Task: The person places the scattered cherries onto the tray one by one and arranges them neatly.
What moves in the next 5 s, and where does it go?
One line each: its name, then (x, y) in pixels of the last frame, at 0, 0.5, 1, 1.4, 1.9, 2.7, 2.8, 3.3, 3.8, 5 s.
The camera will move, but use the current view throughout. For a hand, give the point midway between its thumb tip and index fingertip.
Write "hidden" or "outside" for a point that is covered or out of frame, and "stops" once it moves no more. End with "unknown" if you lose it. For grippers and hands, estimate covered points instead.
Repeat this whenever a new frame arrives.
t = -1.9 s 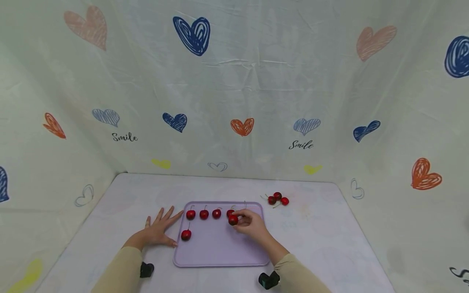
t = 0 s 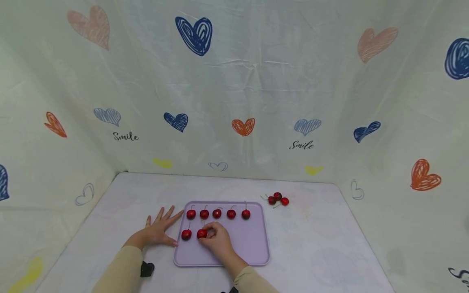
right hand: (197, 238) (197, 237) (197, 237) (197, 236) (197, 236) (197, 236) (197, 236) (197, 236) (197, 236) (230, 224)

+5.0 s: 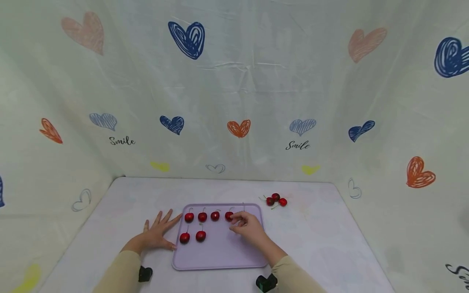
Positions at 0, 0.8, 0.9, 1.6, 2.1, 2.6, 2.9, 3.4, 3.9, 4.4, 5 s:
bright red cherry: (283, 202) (283, 202) (283, 202) (283, 202) (283, 203) (283, 205) (280, 206) (279, 208) (278, 212) (269, 221) (253, 226)
right hand: (228, 226) (268, 215) (270, 214) (279, 207) (279, 207) (280, 208) (279, 209) (276, 212) (274, 215) (265, 224) (248, 230)

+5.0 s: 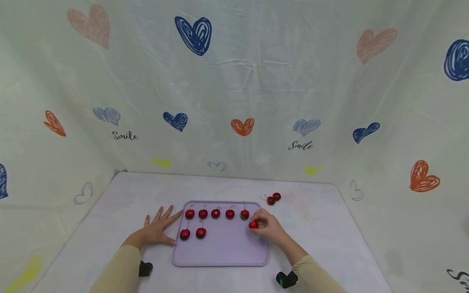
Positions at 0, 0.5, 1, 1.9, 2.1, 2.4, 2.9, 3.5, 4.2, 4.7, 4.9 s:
bright red cherry: (254, 225) (241, 228) (229, 232) (219, 233) (217, 233) stops
right hand: (249, 229) (238, 233) (226, 237) (214, 237) (212, 237) (212, 237) (211, 237) (211, 236) (211, 237) (213, 235) (219, 230)

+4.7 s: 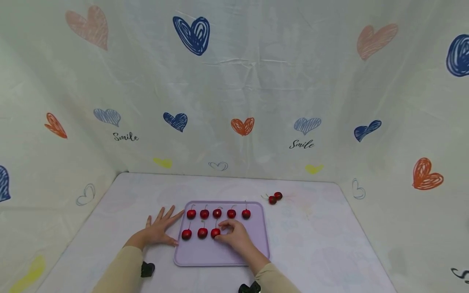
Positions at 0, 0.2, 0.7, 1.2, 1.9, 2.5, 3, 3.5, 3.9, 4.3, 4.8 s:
dark red cherry: (272, 200) (272, 200) (272, 200) (272, 200) (273, 200) (272, 205) (272, 206) (265, 212) (255, 218) (244, 225) (235, 232)
right hand: (215, 235) (220, 230) (244, 220) (262, 209) (267, 204) (268, 208) (267, 209) (259, 216) (250, 222) (240, 229) (231, 236)

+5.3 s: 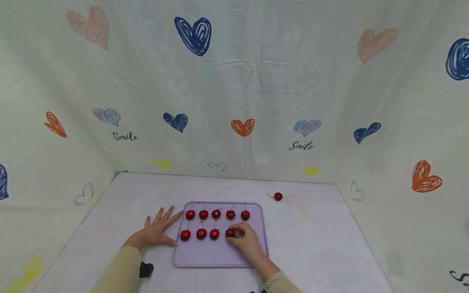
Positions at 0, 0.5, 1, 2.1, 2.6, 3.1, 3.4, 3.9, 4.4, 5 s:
right hand: (226, 237) (225, 236) (225, 236) (224, 235) (224, 236) (231, 233) (241, 226) (260, 218) (275, 207) (275, 202)

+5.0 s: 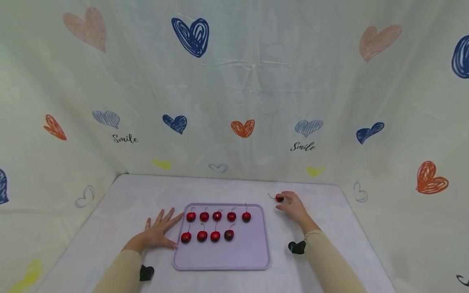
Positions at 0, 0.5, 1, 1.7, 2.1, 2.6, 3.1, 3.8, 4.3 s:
dark red cherry: (280, 198) (279, 201) (278, 204) (276, 207) (274, 211) (266, 218) (256, 226) (247, 235) (246, 236)
right hand: (276, 204) (274, 205) (275, 208) (274, 211) (270, 215) (262, 222) (254, 230) (245, 239) (244, 240)

